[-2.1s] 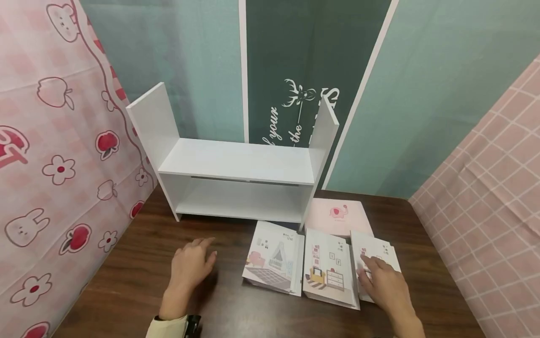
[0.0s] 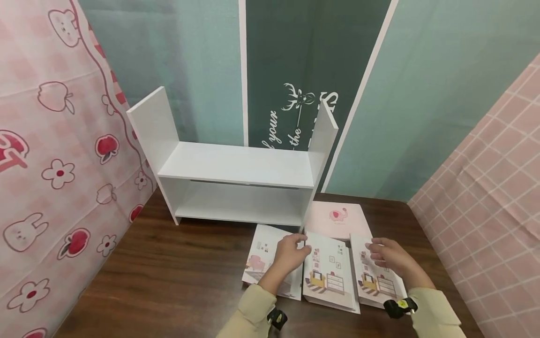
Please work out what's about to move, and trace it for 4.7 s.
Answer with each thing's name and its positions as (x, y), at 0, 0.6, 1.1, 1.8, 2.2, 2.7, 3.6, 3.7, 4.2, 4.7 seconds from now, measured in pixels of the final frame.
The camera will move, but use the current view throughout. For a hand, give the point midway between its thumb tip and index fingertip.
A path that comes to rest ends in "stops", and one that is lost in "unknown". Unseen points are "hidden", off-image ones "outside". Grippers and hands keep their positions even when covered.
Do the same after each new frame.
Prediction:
pink elephant photo album: (337, 220) (337, 220) (337, 220) (337, 220) (337, 220) (338, 219) (345, 217) (346, 216) stops
left hand: (315, 244) (329, 237) (332, 228) (329, 226) (330, 226) (327, 223) (328, 216) (326, 214) (327, 217) (328, 222)
right hand: (378, 247) (377, 234) (376, 229) (374, 230) (374, 231) (376, 235) (387, 233) (385, 233) (386, 229) (386, 226)

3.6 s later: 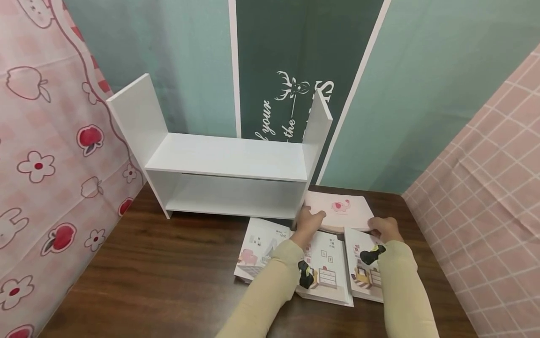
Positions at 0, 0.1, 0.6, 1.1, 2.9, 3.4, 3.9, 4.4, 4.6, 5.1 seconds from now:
pink elephant photo album: (339, 211) (340, 211) (341, 209) (343, 209) (350, 219) (350, 227) (347, 234) (347, 240) (344, 245) (328, 245)
left hand: (322, 210) (321, 208) (321, 211) (322, 216) (318, 226) (316, 235) (312, 241) (309, 248) (305, 251) (289, 252)
right hand: (381, 226) (379, 226) (380, 223) (381, 220) (392, 240) (393, 249) (388, 256) (387, 270) (386, 271) (369, 269)

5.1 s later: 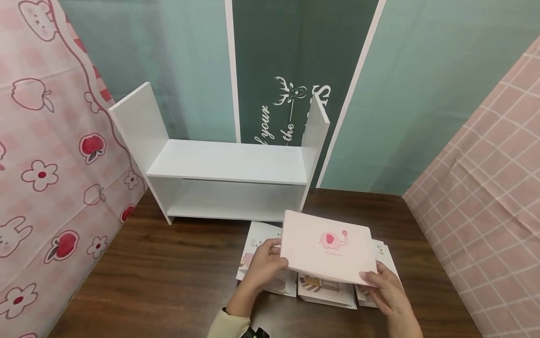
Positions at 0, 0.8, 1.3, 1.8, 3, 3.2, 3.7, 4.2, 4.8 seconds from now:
pink elephant photo album: (328, 246) (302, 243) (284, 242) (267, 240) (243, 221) (241, 216) (241, 202) (242, 188) (242, 172)
left hand: (290, 254) (260, 252) (241, 252) (222, 252) (193, 235) (189, 229) (188, 214) (191, 195) (195, 180)
right hand: (370, 270) (347, 266) (327, 263) (309, 260) (291, 236) (290, 230) (291, 214) (291, 201) (288, 183)

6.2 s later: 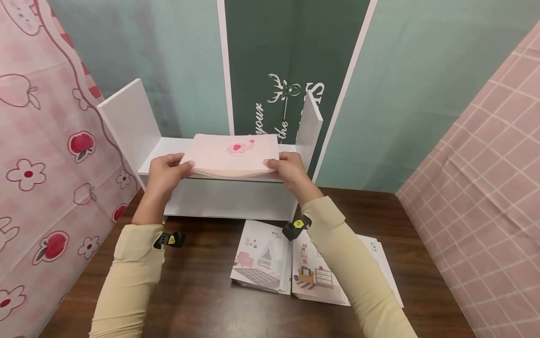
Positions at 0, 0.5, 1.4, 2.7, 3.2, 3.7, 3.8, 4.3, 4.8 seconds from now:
left hand: (189, 157) (186, 154) (185, 156) (192, 191) (204, 210) (209, 222) (210, 224) (218, 236) (227, 251)
right hand: (272, 160) (270, 160) (269, 157) (271, 192) (275, 208) (275, 221) (275, 224) (276, 239) (276, 250)

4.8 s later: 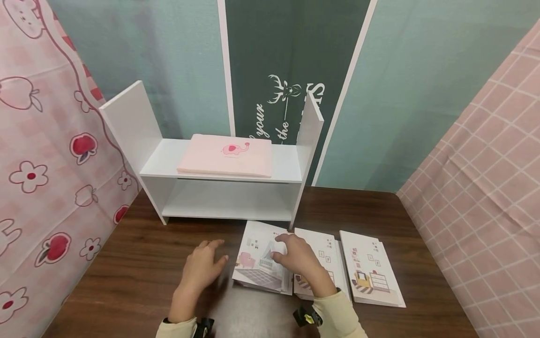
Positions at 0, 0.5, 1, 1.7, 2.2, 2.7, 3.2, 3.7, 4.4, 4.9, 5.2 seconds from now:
white album with gray house illustration: (265, 256) (265, 256) (264, 256) (259, 257) (257, 256) (253, 256) (250, 256) (247, 255) (244, 247) (233, 241) (225, 235)
left hand: (228, 252) (239, 261) (246, 263) (236, 268) (236, 270) (232, 270) (229, 271) (226, 274) (223, 266) (210, 262) (202, 258)
right hand: (278, 250) (282, 254) (282, 260) (278, 273) (273, 277) (272, 273) (278, 274) (274, 274) (272, 264) (265, 265) (257, 264)

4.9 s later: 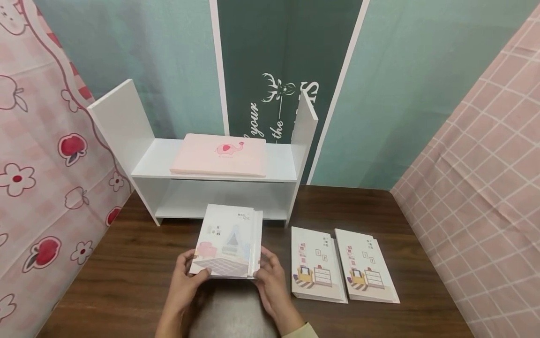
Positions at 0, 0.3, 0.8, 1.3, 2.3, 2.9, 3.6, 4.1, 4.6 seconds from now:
white album with gray house illustration: (228, 241) (220, 236) (213, 227) (203, 219) (189, 206) (182, 202) stops
left hand: (205, 263) (197, 259) (190, 249) (181, 239) (164, 224) (157, 219) (160, 212) (157, 216) (160, 227)
right hand: (261, 264) (253, 264) (242, 254) (232, 246) (221, 232) (215, 228) (214, 223) (214, 225) (210, 243)

